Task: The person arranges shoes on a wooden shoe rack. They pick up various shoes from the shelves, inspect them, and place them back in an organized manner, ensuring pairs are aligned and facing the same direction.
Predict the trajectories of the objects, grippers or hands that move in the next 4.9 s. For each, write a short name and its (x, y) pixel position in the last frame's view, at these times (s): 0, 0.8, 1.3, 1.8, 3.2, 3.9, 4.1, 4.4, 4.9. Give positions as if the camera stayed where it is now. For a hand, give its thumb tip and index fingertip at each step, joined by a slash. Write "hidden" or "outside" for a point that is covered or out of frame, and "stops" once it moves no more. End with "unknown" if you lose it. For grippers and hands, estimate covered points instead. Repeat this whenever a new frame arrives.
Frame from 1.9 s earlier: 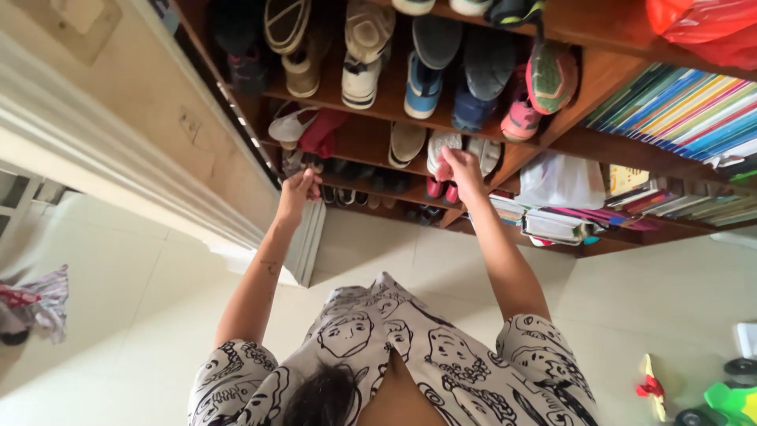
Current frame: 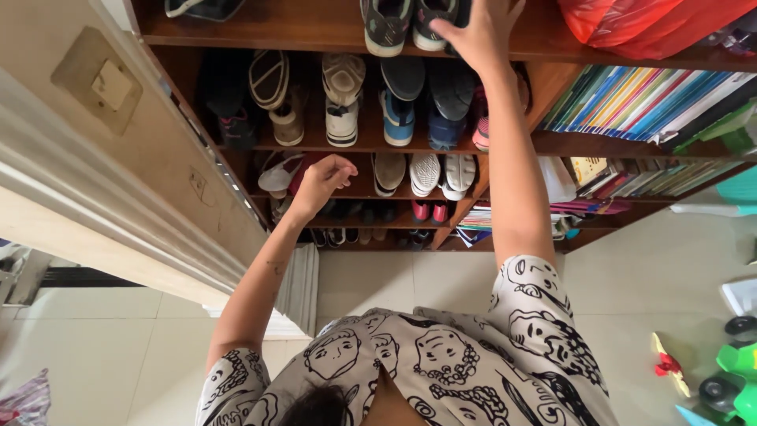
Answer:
gray child's sneaker with white sole: (434, 21) (453, 24) (448, 89) (404, 122) (343, 155) (376, 183) (375, 188) (379, 195) (362, 205)
dark gray sock with green trim: hidden (489, 16) (426, 148) (451, 150) (368, 214) (437, 152) (419, 159) (425, 173) (417, 181)
left hand: (348, 168)/(353, 173) (361, 174)/(368, 177) (379, 157)/(389, 158) (401, 184)/(368, 141) (339, 178)/(337, 167) (341, 206)/(354, 181) (334, 213)/(355, 186) (340, 203)/(363, 202) (374, 225)/(374, 226)
right hand: (424, 28)/outside (432, 45)/(464, 30) (492, 138)/(472, 115) (380, 198)/(414, 185) (371, 199)/(364, 178) (448, 150)/(456, 125) (404, 164)/(421, 129) (429, 155)/(435, 139) (397, 181)/(420, 155)

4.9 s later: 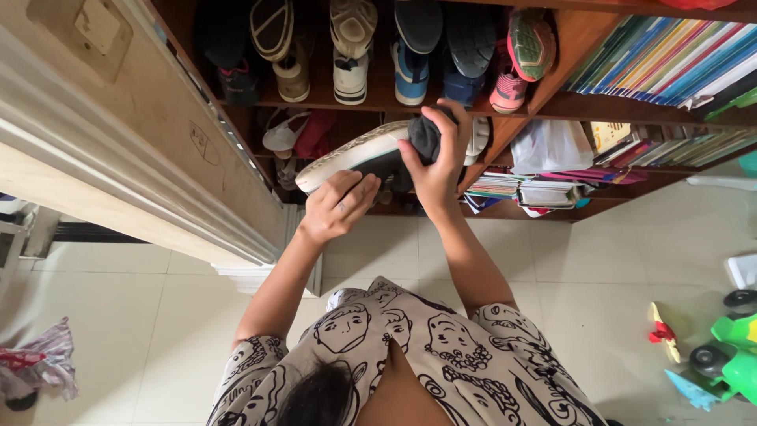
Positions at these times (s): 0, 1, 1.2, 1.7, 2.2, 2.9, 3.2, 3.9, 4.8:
gray child's sneaker with white sole: (361, 161) (360, 170) (380, 165) (350, 146) (340, 132) (324, 113) (333, 131) (332, 142) (324, 158)
dark gray sock with green trim: (423, 140) (430, 152) (450, 140) (394, 125) (383, 152) (388, 190) (382, 135) (382, 177) hidden
left hand: (375, 185)/(376, 186) (371, 193)/(371, 191) (344, 179)/(357, 168) (359, 149)/(357, 145) (334, 139)/(338, 132) (321, 133)/(328, 121) (335, 141)/(348, 127) (332, 156)/(342, 148) (324, 165)/(333, 160)
right hand: (401, 138)/(427, 109) (420, 135)/(435, 108) (450, 114)/(456, 94) (412, 90)/(378, 73) (382, 117)/(371, 103) (378, 157)/(374, 159) (369, 124)/(383, 103) (374, 184)/(375, 172) unknown

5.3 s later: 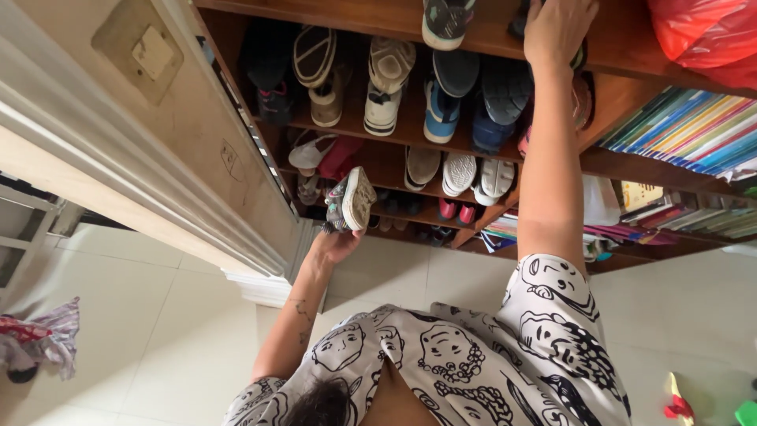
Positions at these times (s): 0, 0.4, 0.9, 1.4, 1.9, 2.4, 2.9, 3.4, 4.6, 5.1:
gray child's sneaker with white sole: (350, 201) (357, 205) (377, 210) (381, 220) (386, 212) (385, 179) (394, 173) (397, 167) (390, 173) (390, 173)
left hand: (350, 207)/(360, 205) (353, 214)/(361, 215) (365, 229)/(355, 213) (372, 243)/(363, 225) (352, 241)/(354, 250) (323, 269)/(332, 256) (313, 282)/(321, 265) (316, 274)/(323, 261) (315, 254)/(323, 242) (325, 227)/(335, 216)

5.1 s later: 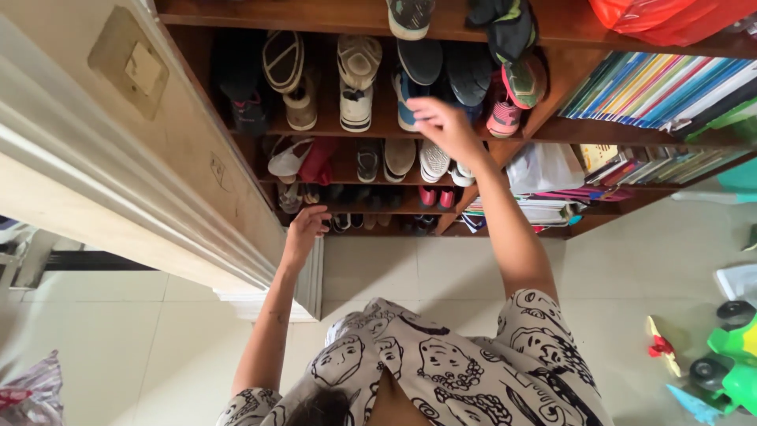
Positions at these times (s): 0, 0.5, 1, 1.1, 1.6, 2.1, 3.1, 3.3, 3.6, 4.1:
gray child's sneaker with white sole: (409, 18) (409, 18) (408, 14) (410, 13) (414, 22) (417, 73) (407, 182) (396, 205) (391, 219) (373, 226)
left hand: (317, 218)/(324, 206) (312, 203)/(320, 191) (317, 199)/(326, 187) (319, 199)/(328, 187) (316, 201)/(324, 189) (325, 205)/(332, 191) (356, 218)/(356, 200) (377, 236)/(365, 200) (384, 240)/(376, 202) (374, 231)/(362, 215)
right hand: (414, 123)/(406, 101) (439, 50)/(455, 14) (405, 32)/outside (398, 33)/outside (399, 43)/(426, 10) (410, 133)/(437, 107) (410, 199)/(427, 172) (403, 210)/(414, 190) (400, 205)/(404, 197) (386, 208)/(391, 192)

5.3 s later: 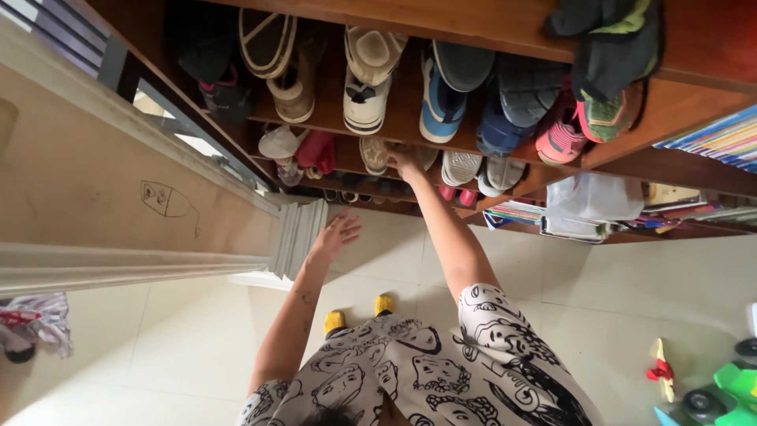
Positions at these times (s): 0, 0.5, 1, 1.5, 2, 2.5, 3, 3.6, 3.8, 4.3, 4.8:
gray child's sneaker with white sole: (375, 154) (387, 152) (390, 147) (387, 145) stops
left hand: (349, 211)/(351, 205) (339, 236)/(340, 227) (332, 240)/(333, 232) (331, 244)/(332, 236) (328, 247)/(330, 239) (329, 247)/(330, 239) (329, 250)/(330, 242) (329, 255)/(330, 248) (329, 258)/(330, 251) (324, 261)/(325, 253) (322, 261)/(323, 252)
right hand: (379, 140)/(397, 136) (391, 143)/(402, 141) (388, 140)/(400, 137) (391, 126)/(401, 140) (392, 130)/(404, 133) (389, 132)/(407, 130) (383, 139)/(400, 129) (389, 142)/(413, 121) (388, 143)/(411, 124) (393, 137)/(420, 118) (385, 135)/(416, 117)

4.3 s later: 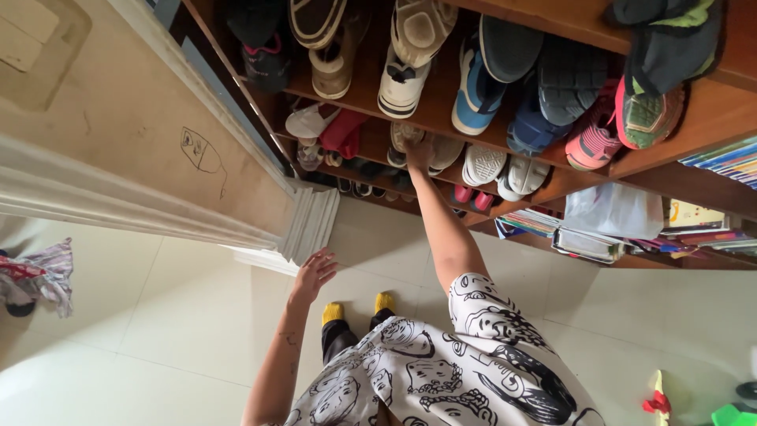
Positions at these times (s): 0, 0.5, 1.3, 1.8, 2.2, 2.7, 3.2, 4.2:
gray child's sneaker with white sole: (405, 136) (400, 138) (376, 151) stops
left hand: (325, 251)/(328, 244) (324, 251)/(326, 242) (309, 250)/(313, 240) (285, 239)/(293, 228) (265, 240)/(269, 235) (239, 234)/(242, 217) (246, 225)/(256, 223) (251, 238)/(256, 227)
right hand: (408, 136)/(437, 120) (401, 133)/(433, 119) (396, 176)/(418, 166) (378, 211)/(395, 197) (351, 223)/(364, 206) (355, 224)/(363, 206) (372, 211)/(378, 196) (345, 182)/(348, 170)

